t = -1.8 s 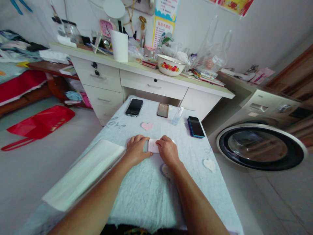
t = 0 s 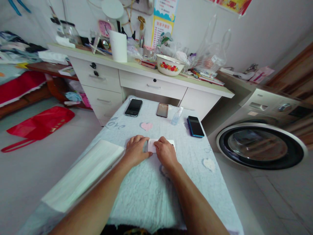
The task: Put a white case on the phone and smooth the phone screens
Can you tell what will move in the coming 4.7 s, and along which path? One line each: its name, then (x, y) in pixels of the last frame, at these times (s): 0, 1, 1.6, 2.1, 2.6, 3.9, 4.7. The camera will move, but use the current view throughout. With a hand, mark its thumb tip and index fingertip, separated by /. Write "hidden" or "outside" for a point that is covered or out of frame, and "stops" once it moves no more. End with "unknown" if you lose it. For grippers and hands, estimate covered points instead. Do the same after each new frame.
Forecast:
right hand: (156, 145)/(154, 147) (168, 141)/(165, 143) (167, 142)/(164, 143) (169, 142)/(166, 143) stops

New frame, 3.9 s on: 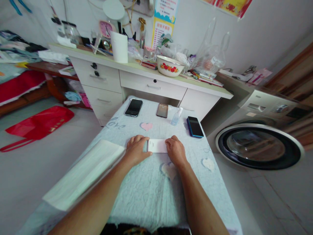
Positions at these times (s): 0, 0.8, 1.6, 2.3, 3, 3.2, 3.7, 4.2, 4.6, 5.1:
right hand: (168, 143)/(165, 144) (169, 143)/(166, 144) (164, 145)/(161, 147) (167, 144)/(165, 145) (165, 146)/(162, 147) (168, 144)/(166, 145) (170, 143)/(168, 145) (170, 144)/(168, 146) (168, 147)/(166, 149) (158, 150)/(157, 153)

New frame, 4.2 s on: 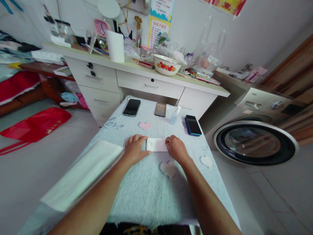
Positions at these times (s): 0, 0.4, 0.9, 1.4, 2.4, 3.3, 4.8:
right hand: (168, 143)/(167, 145) (166, 145)/(165, 147) (157, 148)/(156, 152) (165, 149)/(162, 151) (172, 144)/(170, 144) (157, 145)/(155, 147) (174, 141)/(171, 141)

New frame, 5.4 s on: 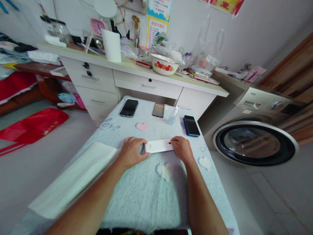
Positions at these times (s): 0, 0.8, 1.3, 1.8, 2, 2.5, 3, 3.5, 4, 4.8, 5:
white smartphone: (159, 146) (160, 142) (158, 146) (157, 149) (156, 150) (156, 150) (158, 153) (159, 151) stops
left hand: (148, 153)/(147, 145) (148, 144)/(147, 142) (147, 142)/(148, 145) (145, 144)/(145, 147) (144, 146)/(145, 149) (150, 159)/(146, 150) (152, 171)/(149, 156) (154, 169)/(152, 150) (155, 168)/(152, 148) stops
right hand: (173, 141)/(170, 142) (174, 144)/(171, 139) (172, 141)/(171, 139) (173, 141)/(170, 143) (172, 145)/(169, 146) (173, 146)/(170, 148) (167, 142)/(164, 141) (165, 140)/(161, 140) (160, 145)/(157, 146) (162, 143)/(159, 143) (157, 148)/(153, 149)

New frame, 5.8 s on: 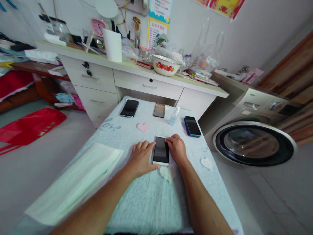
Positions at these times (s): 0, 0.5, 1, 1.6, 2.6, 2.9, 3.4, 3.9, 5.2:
right hand: (167, 140)/(164, 140) (163, 142)/(160, 143) (159, 144)/(155, 145) (169, 139)/(166, 139) (158, 136)/(156, 139) (159, 136)/(158, 138) (157, 136)/(155, 139) (163, 136)/(161, 138) (169, 137)/(167, 140)

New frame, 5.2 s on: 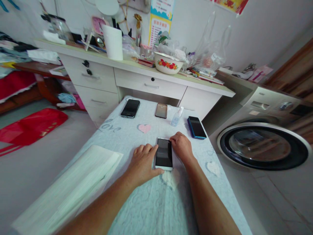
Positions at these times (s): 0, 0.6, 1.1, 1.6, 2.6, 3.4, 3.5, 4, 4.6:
left hand: (162, 171)/(159, 147) (162, 171)/(159, 148) (159, 170)/(155, 152) (159, 171)/(155, 153) (159, 171)/(156, 153) (159, 171)/(156, 154) (159, 171)/(156, 154) (159, 171)/(158, 150) (159, 171)/(158, 150)
right hand: (172, 139)/(170, 142) (161, 138)/(159, 141) (159, 144)/(156, 146) (159, 140)/(157, 141) (161, 141)/(158, 142) (160, 145)/(157, 148) (160, 143)/(158, 145) (163, 144)/(160, 146) (163, 139)/(161, 141)

